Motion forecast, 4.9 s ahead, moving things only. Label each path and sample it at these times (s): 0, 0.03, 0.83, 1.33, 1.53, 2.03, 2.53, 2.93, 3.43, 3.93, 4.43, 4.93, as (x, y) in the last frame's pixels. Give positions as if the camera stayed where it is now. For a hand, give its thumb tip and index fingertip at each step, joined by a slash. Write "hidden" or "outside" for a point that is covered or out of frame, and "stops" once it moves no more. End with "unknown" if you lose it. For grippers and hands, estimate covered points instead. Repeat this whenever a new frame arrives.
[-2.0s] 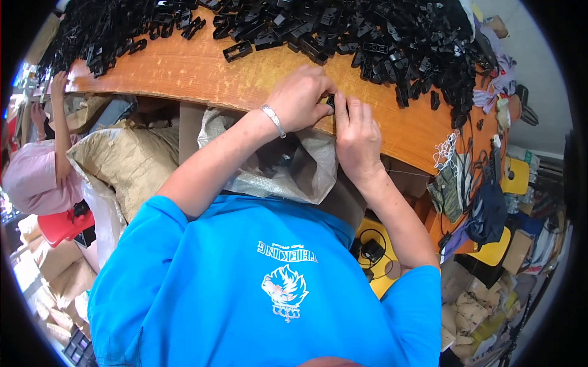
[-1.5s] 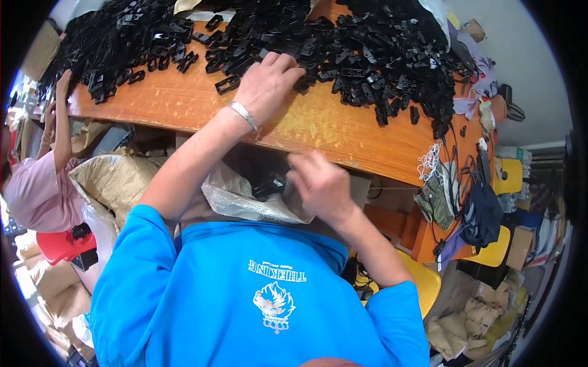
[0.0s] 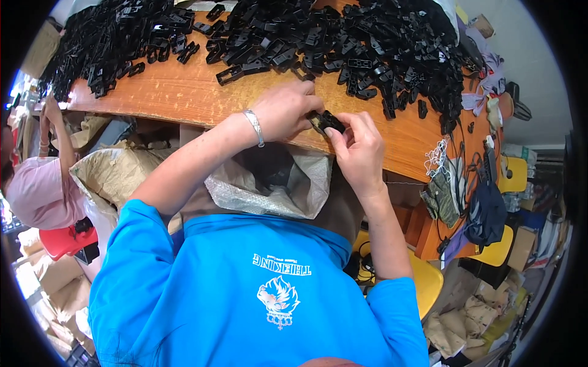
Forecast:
black plastic clip frame: hidden hidden hidden (308, 86) (326, 111) (323, 109) (320, 106) (310, 110) (310, 123) hidden hidden hidden
black plastic clip lever: hidden hidden hidden hidden (366, 95) (354, 96) (330, 104) (319, 109) (315, 127) hidden hidden hidden
black plastic clip frame: hidden hidden hidden hidden hidden hidden hidden hidden hidden hidden (316, 74) (315, 104)
black plastic clip lever: hidden hidden hidden hidden hidden hidden hidden hidden hidden hidden (358, 86) (346, 105)
left hand: (303, 122)/(318, 111) (304, 123)/(317, 111) (313, 120)/(309, 114) (301, 91)/(303, 84) (315, 117)/(316, 109) (332, 110)/(336, 102) (321, 108)/(325, 90) (307, 116)/(310, 98) (306, 107)/(301, 104) (330, 74)/(317, 53) (319, 78)/(313, 66) (305, 109)/(311, 92)
right hand: (332, 132)/(340, 120) (328, 131)/(337, 119) (319, 138)/(324, 123) (355, 118)/(359, 109) (366, 102)/(370, 93) (346, 106)/(357, 96) (328, 114)/(333, 99) (322, 115)/(322, 102) (314, 138)/(315, 120) (335, 128)/(340, 116) (353, 89)/(364, 79) (347, 110)/(353, 98)

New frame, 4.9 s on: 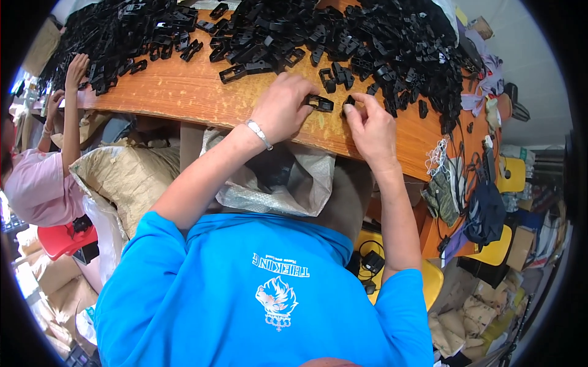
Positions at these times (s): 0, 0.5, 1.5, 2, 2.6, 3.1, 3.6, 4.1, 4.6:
black plastic clip frame: (319, 103) (317, 105) (314, 108) (315, 116) hidden hidden hidden hidden hidden
black plastic clip lever: (349, 104) (345, 102) (322, 107) (317, 117) hidden hidden hidden hidden hidden
black plastic clip frame: hidden hidden (328, 81) (328, 81) (334, 82) (334, 94) (325, 100) (320, 97) (317, 116)
black plastic clip lever: hidden hidden (339, 74) (339, 74) (348, 77) (349, 99) (346, 97) (330, 100) (324, 117)
left hand: (308, 107)/(315, 90) (306, 110)/(309, 95) (308, 111)/(309, 98) (312, 109)/(304, 106) (323, 88)/(333, 76) (323, 99)/(323, 92) (315, 107)/(322, 92) (319, 98)/(317, 89) (317, 105)/(305, 99)
right hand: (350, 109)/(356, 98) (343, 112)/(344, 98) (321, 118)/(324, 101) (317, 123)/(320, 104) (347, 84)/(351, 72) (352, 95)/(352, 94) (345, 108)/(352, 97) (328, 108)/(330, 93) (319, 128)/(324, 115)

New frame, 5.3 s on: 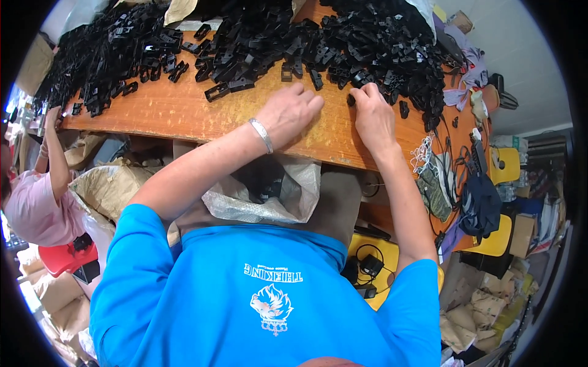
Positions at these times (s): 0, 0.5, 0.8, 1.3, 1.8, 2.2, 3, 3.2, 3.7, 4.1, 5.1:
black plastic clip frame: hidden (308, 116) (304, 113) (300, 111) (306, 117) (286, 153) hidden hidden hidden hidden hidden
black plastic clip lever: (351, 99) (333, 105) (329, 106) (308, 111) (312, 116) (293, 154) hidden hidden hidden hidden hidden
black plastic clip frame: hidden hidden (287, 71) (287, 71) (287, 71) (287, 71) (298, 86) (293, 96) (287, 102) (288, 106) hidden
black plastic clip lever: hidden hidden hidden hidden hidden hidden (318, 79) (323, 96) (324, 111) (299, 106) hidden
left hand: (303, 113)/(309, 106) (300, 123)/(310, 104) (295, 118)/(298, 102) (294, 118)/(295, 105) (301, 110)/(293, 105) (296, 112)/(288, 106) (291, 91)/(287, 82) (293, 100)/(291, 94) (282, 111)/(285, 93) (286, 114)/(285, 103) (239, 100)/(240, 88)
right hand: (358, 102)/(354, 95) (335, 108)/(337, 101) (330, 116)/(333, 104) (310, 118)/(309, 105) (309, 123)/(310, 112) (293, 158)/(294, 147) (321, 84)/(324, 76) (326, 88)/(326, 86) (332, 109)/(330, 101) (303, 114)/(303, 101) (293, 146)/(295, 136)

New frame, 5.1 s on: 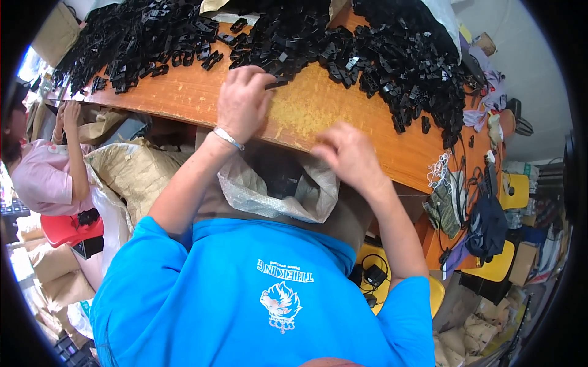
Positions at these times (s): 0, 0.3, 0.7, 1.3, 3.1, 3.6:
black plastic clip lever: hidden (349, 76) (352, 91) (345, 121) hidden hidden
black plastic clip frame: (275, 83) (286, 86) (306, 87) (306, 87) (311, 90) (332, 110)
left hand: (273, 96)/(276, 85) (271, 96)/(273, 83) (312, 113)/(318, 96) (298, 118)/(300, 100) (308, 99)/(310, 85) (326, 117)/(328, 103)
right hand: (320, 148)/(322, 138) (349, 78)/(350, 71) (355, 93)/(359, 83) (348, 124)/(354, 117) (358, 108)/(362, 100) (357, 98)/(367, 93)

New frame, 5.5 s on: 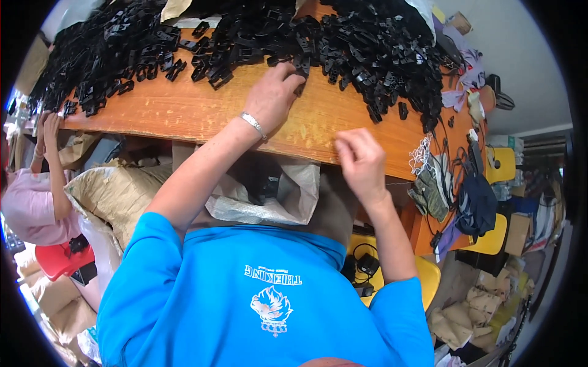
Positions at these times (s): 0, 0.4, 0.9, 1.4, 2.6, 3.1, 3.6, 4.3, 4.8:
black plastic clip frame: hidden (300, 110) (302, 109) (306, 129) (299, 135) (298, 136) hidden hidden hidden
black plastic clip lever: (374, 113) (380, 114) (344, 122) (333, 129) (303, 137) (301, 139) hidden hidden hidden
black plastic clip frame: hidden (323, 110) (323, 110) (323, 110) (323, 110) (323, 110) (323, 110) (331, 108) (327, 125)
left hand: (290, 94)/(299, 77) (291, 107)/(302, 78) (293, 109)/(304, 97) (300, 132)/(309, 120) (294, 142)/(297, 127) (296, 127)/(295, 120) (278, 138)/(279, 133) (322, 115)/(322, 102) (323, 124)/(322, 118)
right hand: (333, 148)/(334, 141) (375, 117)/(383, 109) (343, 129)/(349, 115) (332, 137)/(336, 123) (312, 146)/(309, 129) (311, 147)/(307, 129) (280, 185)/(275, 169) (373, 101)/(381, 99) (361, 124)/(363, 119)

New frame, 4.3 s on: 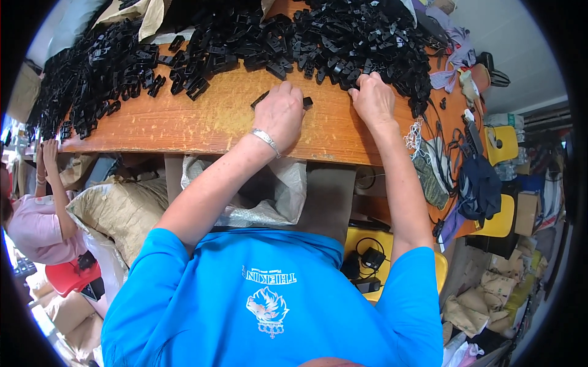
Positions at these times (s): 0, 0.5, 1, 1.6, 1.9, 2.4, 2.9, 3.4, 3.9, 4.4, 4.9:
black plastic clip frame: (307, 103) (304, 120) (294, 128) (296, 133) (290, 137) hidden hidden hidden hidden hidden hidden
black plastic clip lever: hidden (340, 116) (315, 127) (300, 132) (295, 137) hidden hidden hidden hidden hidden hidden
black plastic clip frame: (261, 99) (261, 99) (261, 99) (261, 99) (261, 99) (274, 109) (285, 114) (283, 111) (289, 116) (267, 158) hidden
black plastic clip lever: hidden (356, 93) (356, 93) (356, 93) (356, 93) (356, 93) (354, 95) (292, 110) (293, 115) (272, 159) hidden
left hand: (299, 111)/(297, 98) (300, 120)/(298, 114) (291, 135)/(288, 119) (290, 128)/(285, 124) (282, 129)/(277, 129) (270, 112)/(268, 104) (276, 122)/(276, 105) (277, 119)/(276, 106) (283, 115)/(277, 110) (277, 118)/(272, 113) (279, 83)/(287, 65)
right hand: (353, 90)/(361, 87) (342, 115)/(344, 110) (315, 136)/(315, 122) (301, 137)/(297, 122) (294, 148)/(293, 131) (334, 122)/(336, 113) (353, 102)/(360, 94) (293, 118)/(294, 105) (295, 121)/(292, 109) (276, 170)/(276, 154) (315, 125)/(313, 117)

